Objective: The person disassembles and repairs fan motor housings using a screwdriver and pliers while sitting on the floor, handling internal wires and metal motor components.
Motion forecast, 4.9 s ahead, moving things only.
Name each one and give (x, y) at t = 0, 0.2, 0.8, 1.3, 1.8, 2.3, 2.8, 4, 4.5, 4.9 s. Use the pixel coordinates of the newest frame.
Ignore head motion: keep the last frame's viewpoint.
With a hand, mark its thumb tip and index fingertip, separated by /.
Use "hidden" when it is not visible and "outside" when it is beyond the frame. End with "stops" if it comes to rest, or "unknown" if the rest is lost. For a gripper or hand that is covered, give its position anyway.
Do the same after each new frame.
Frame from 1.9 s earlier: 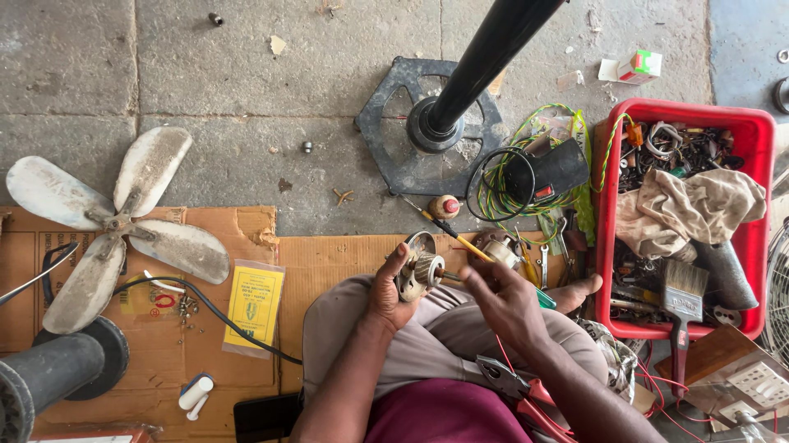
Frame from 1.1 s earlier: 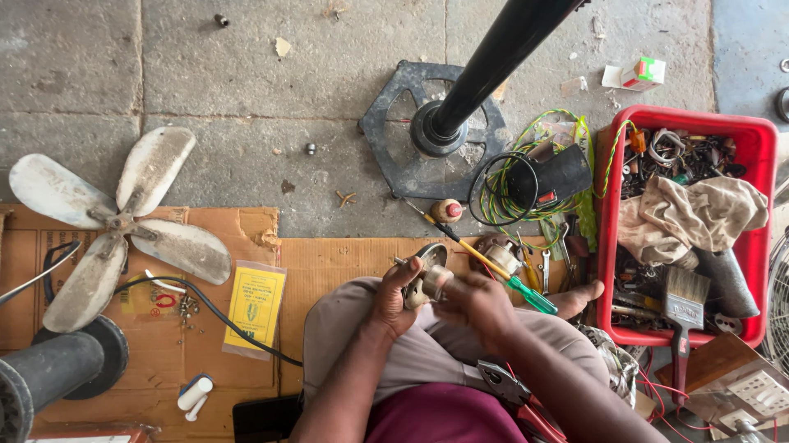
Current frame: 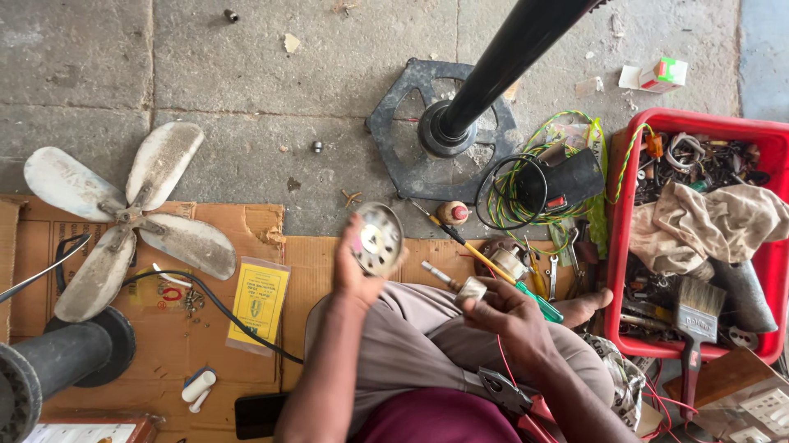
round metal motor end cover: (376, 239) (344, 222) (331, 213) stops
motor rotor with shaft: (470, 292) (468, 278) (424, 228) (433, 226) stops
round metal motor end cover: (503, 258) (503, 258) (503, 258) (520, 262) (572, 267) (452, 294) (409, 280) (460, 341) stops
green-handled screwdriver: (496, 268) (496, 268) (496, 268) (496, 268) (496, 268) (503, 274) (507, 278) (657, 329) (619, 332) (616, 324)
small brass bearing retainer plate: hidden hidden hidden hidden hidden (451, 284) (417, 270) (461, 335) stops
left hand: (354, 224)/(375, 219) (328, 219)/(331, 215) (338, 233)/(341, 234) (401, 241)/(404, 242) (406, 250)/(408, 245) (407, 242)/(474, 253) (392, 254)/(406, 241) (473, 313)/(471, 307) (479, 322)/(469, 308) (479, 322)/(471, 307)
right hand: (469, 306)/(474, 279) (466, 287)/(471, 264) (419, 249)/(434, 230) (505, 257)/(544, 242) (561, 297)/(577, 281) (477, 325)/(476, 296) (538, 313)/(540, 306) (759, 336)/(756, 306) (666, 338)/(681, 274) (654, 340)/(666, 277)

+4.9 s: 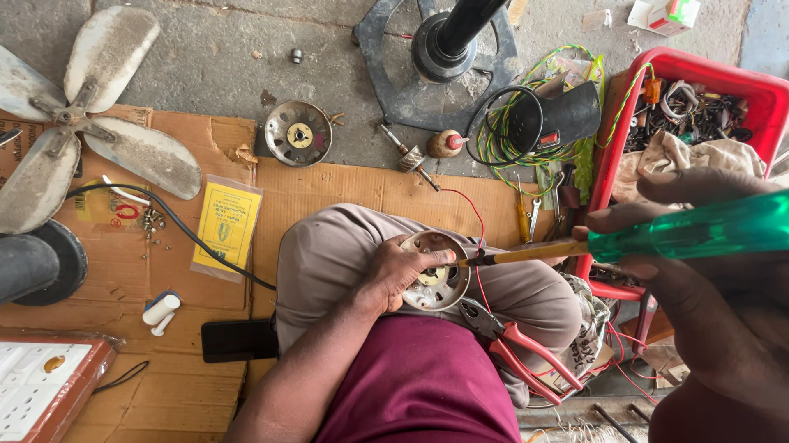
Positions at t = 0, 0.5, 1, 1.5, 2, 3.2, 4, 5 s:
round metal motor end cover: (433, 271) (434, 271) (433, 271) (432, 270) (425, 257) (424, 266) (421, 259) (424, 254)
green-handled screwdriver: (598, 246) (597, 247) (594, 245) (589, 254) (560, 253) (593, 233) (570, 206) (573, 229)
small brass bearing retainer plate: (430, 273) (433, 274) (431, 274) (431, 272) (424, 258) (422, 266) (419, 260) (423, 253)
left hand: (451, 257)/(443, 244) (452, 258)/(446, 245) (452, 257)/(444, 244) (446, 254)/(440, 243) (438, 245)/(438, 237) (434, 252)/(433, 243) (432, 240)/(436, 230) (428, 225)/(431, 223)
right hand: (639, 258)/(661, 194) (644, 251)/(673, 173) (638, 252)/(663, 171) (633, 274)/(669, 195) (683, 270)/(686, 222) (786, 156)/(669, 132) (515, 250)/(529, 202) (526, 253)/(542, 214)

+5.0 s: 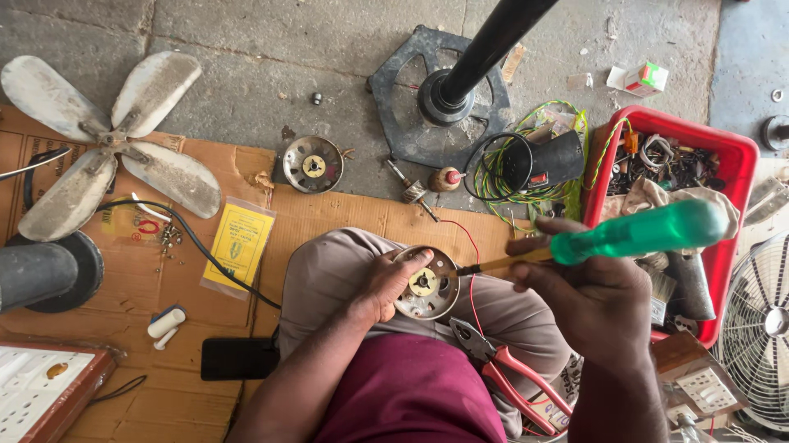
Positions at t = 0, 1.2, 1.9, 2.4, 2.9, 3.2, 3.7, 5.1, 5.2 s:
green-handled screwdriver: (561, 250) (570, 242) (569, 246) (526, 234) (516, 230) (511, 237) (517, 232) (469, 247) (497, 259)
left hand: (428, 254)/(431, 254) (432, 246)/(430, 251) (434, 242)/(439, 249) (437, 245)/(443, 249) (438, 245)/(442, 251) (435, 246)/(435, 250) (436, 247)/(441, 250) (425, 230)/(427, 263) (427, 233)/(433, 258)
right hand: (520, 273)/(533, 237) (519, 258)/(528, 228) (515, 263)/(519, 246) (476, 251)/(484, 237) (462, 266)/(494, 215) (508, 249)/(541, 184) (542, 236)/(633, 181) (597, 248)/(548, 265) (598, 244)/(555, 225)

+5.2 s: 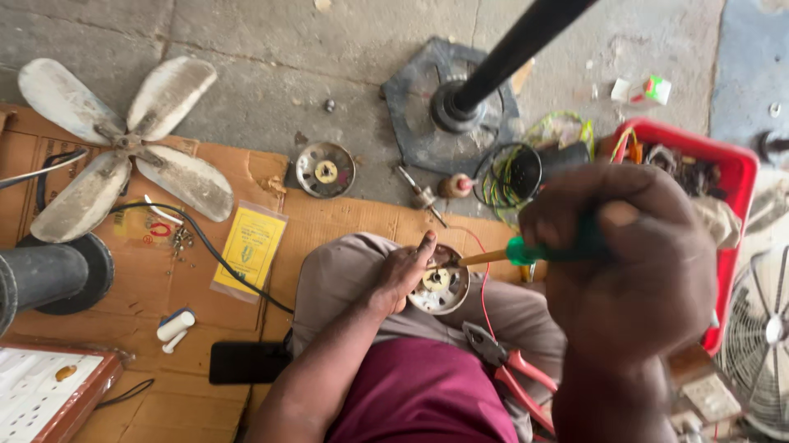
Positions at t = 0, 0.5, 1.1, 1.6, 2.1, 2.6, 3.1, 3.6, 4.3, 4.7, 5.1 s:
green-handled screwdriver: (518, 251) (526, 226) (518, 225) (526, 217) (535, 223) (535, 221) (556, 228) (585, 254) (586, 262) (583, 267) (575, 261)
left hand: (431, 234)/(435, 259) (430, 228)/(429, 261) (429, 229)/(441, 254) (430, 231)/(444, 252) (430, 231)/(443, 254) (430, 233)/(442, 255) (433, 233)/(443, 259) (441, 243)/(441, 258) (456, 264)/(447, 255) (459, 272)/(450, 254) (459, 277)/(448, 257)
right hand: (618, 235)/(575, 218) (488, 240)/(505, 214) (483, 251)/(494, 217) (495, 245)/(499, 214) (489, 249)/(503, 225) (498, 248)/(505, 221) (494, 253)/(502, 230) (527, 269)/(535, 253) (609, 276)/(649, 232) (611, 283)/(706, 237) (600, 273)/(687, 233)

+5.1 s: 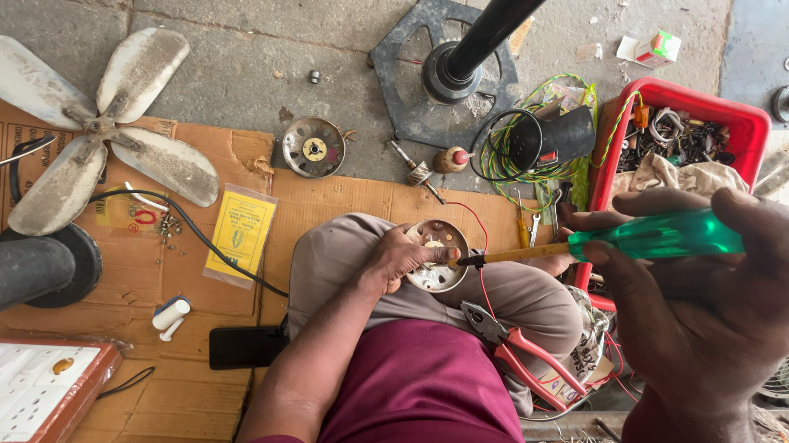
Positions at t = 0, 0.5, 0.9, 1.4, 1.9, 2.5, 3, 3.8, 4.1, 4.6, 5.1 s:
green-handled screwdriver: (578, 246) (581, 241) (575, 278) (539, 281) (560, 240) (553, 248) (557, 245) (534, 238) (562, 253) (654, 284) (487, 340)
left hand: (456, 256)/(445, 234) (454, 256)/(439, 230) (424, 202)/(434, 234) (423, 205)/(433, 236) (424, 199)/(431, 230) (421, 202)/(433, 229) (424, 202)/(434, 232) (418, 202)/(437, 225) (425, 205)/(444, 227) (428, 206)/(435, 237) (417, 205)/(439, 216)
right hand: (606, 257)/(710, 216) (604, 246)/(714, 198) (655, 292)/(706, 248) (716, 267)/(624, 284) (522, 266)/(539, 217) (495, 263)/(506, 238) (509, 262)/(516, 236) (511, 269)/(514, 246) (521, 269)/(519, 239) (571, 282)/(590, 259) (499, 350)/(495, 342)

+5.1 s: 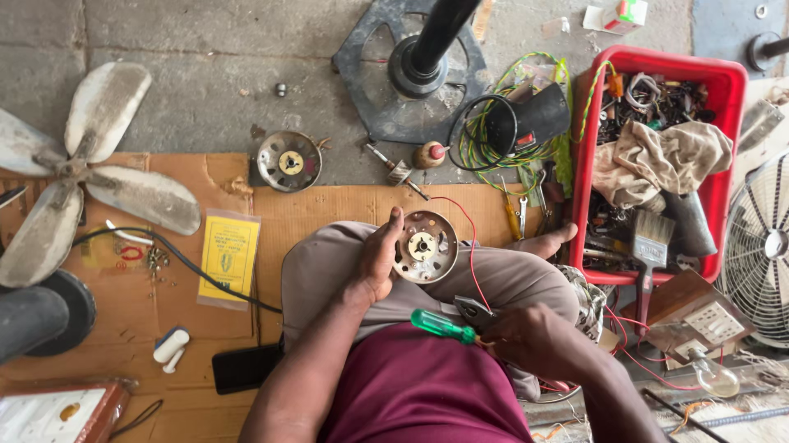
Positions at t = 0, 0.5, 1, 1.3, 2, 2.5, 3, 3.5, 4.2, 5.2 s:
small brass bearing retainer plate: (422, 245) (422, 246) (421, 249) (419, 251) (420, 251) (419, 251) (419, 251) (429, 242) (489, 200) (485, 199)
left hand: (393, 212)/(419, 219) (394, 214)/(419, 220) (396, 215)/(423, 223) (398, 216)/(423, 226) (400, 216)/(422, 230) (400, 219)/(422, 228) (398, 219)/(422, 228) (395, 215)/(419, 223) (405, 229)/(413, 231) (415, 251)/(415, 228)
right hand: (490, 348)/(486, 341) (419, 260)/(433, 262) (443, 242)/(444, 236) (431, 237)/(438, 243) (434, 243)/(437, 233) (423, 256)/(426, 240) (440, 247)/(434, 234) (436, 264)/(439, 230) (479, 211)/(493, 209) (432, 256)/(422, 235)

